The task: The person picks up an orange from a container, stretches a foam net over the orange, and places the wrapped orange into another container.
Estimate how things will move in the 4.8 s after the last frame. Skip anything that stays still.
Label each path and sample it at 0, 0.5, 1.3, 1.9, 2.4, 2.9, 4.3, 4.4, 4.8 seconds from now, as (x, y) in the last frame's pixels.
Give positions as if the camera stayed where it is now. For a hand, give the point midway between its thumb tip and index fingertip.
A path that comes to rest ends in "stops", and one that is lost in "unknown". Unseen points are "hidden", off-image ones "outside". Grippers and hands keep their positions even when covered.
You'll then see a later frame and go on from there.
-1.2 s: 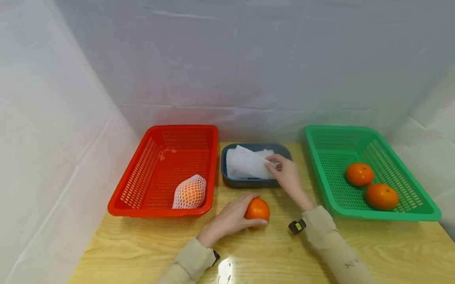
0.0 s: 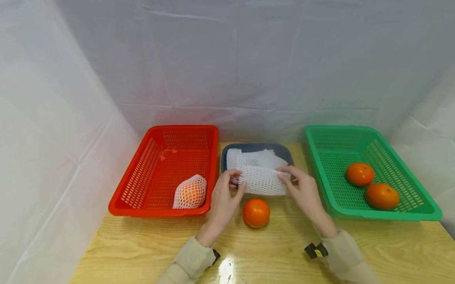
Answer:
white foam net: (263, 181) (261, 185) (258, 190) (262, 194) (262, 187) (257, 189) (258, 200) (258, 202) (256, 207)
left hand: (237, 176) (241, 179) (239, 178) (244, 177) (251, 174) (252, 178) (241, 185) (241, 187) (241, 191)
right hand: (271, 172) (269, 175) (266, 177) (263, 178) (254, 185) (255, 182) (266, 187) (265, 189) (263, 196)

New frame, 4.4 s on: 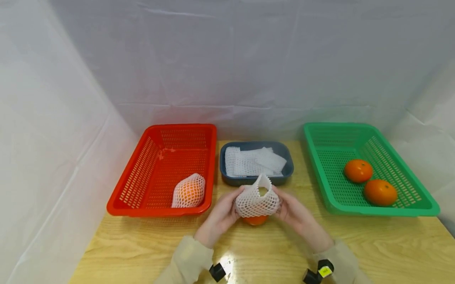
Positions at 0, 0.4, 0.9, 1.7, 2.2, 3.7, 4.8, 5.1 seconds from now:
orange: (255, 215) (255, 215) (255, 215) (255, 213) (254, 206) (258, 194) (255, 190) (252, 189)
white foam net: (257, 200) (255, 205) (254, 209) (255, 209) (255, 202) (258, 192) (256, 190) (252, 191)
left hand: (240, 186) (240, 190) (239, 194) (238, 195) (238, 186) (242, 179) (237, 176) (236, 176)
right hand: (264, 188) (262, 194) (259, 196) (261, 196) (256, 192) (262, 180) stops

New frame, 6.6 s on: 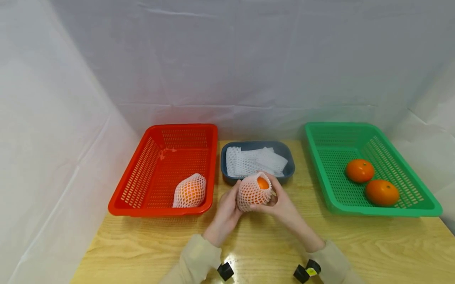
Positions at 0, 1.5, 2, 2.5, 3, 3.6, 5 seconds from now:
orange: (255, 191) (253, 191) (251, 184) (241, 184) (185, 163) (159, 179) (163, 195)
white foam net: (254, 192) (252, 191) (251, 185) (243, 185) (187, 161) (161, 177) (165, 192)
left hand: (237, 179) (240, 176) (244, 175) (236, 174) (180, 155) (157, 174) (162, 181)
right hand: (249, 187) (249, 187) (251, 183) (250, 184) (270, 185) (309, 173) (363, 181)

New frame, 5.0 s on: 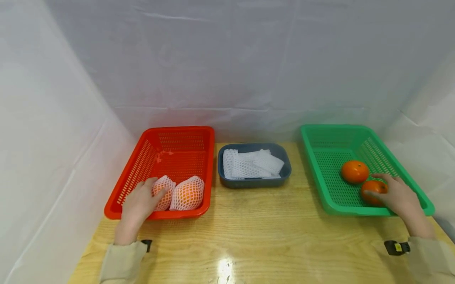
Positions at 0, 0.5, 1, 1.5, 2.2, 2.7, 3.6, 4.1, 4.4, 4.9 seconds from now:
orange: (375, 193) (373, 192) (372, 187) (364, 175) (325, 167) (292, 175) (262, 192) (260, 196) (260, 202) (257, 209)
left hand: (159, 183) (159, 184) (158, 181) (175, 173) (225, 174) (255, 180) (257, 189) (254, 192) (252, 196) (249, 202)
right hand: (359, 182) (358, 186) (356, 180) (349, 169) (320, 160) (290, 166) (259, 185) (255, 193) (254, 198) (253, 204)

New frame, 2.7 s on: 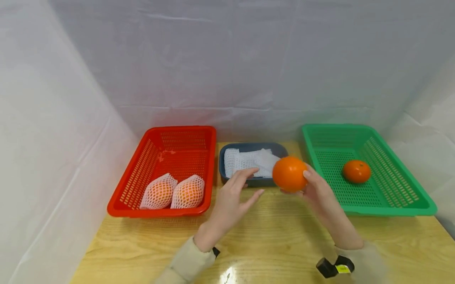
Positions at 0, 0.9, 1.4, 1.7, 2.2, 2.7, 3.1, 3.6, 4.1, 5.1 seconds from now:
orange: (290, 174) (261, 191) (260, 195) (259, 201) (256, 208) (255, 210) stops
left hand: (255, 179) (257, 188) (253, 191) (252, 195) (249, 201) stops
right hand: (289, 165) (258, 184) (254, 192) (254, 197) (253, 203) (252, 205) (258, 190) (260, 166) (260, 162) (267, 151)

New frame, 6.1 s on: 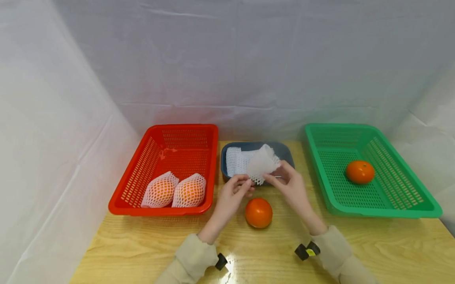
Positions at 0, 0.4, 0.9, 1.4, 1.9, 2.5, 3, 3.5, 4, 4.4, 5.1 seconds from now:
white foam net: (262, 164) (258, 173) (253, 175) (257, 186) (257, 189) (256, 193) (257, 201) (257, 206) (259, 211) (260, 214) (257, 209)
left hand: (245, 178) (241, 173) (238, 170) (248, 175) (250, 177) (246, 178) (245, 186) (243, 192) (243, 197) (241, 199) (239, 196)
right hand: (259, 170) (254, 178) (260, 171) (251, 180) (252, 180) (259, 181) (261, 189) (261, 195) (263, 199) (264, 203) (261, 196)

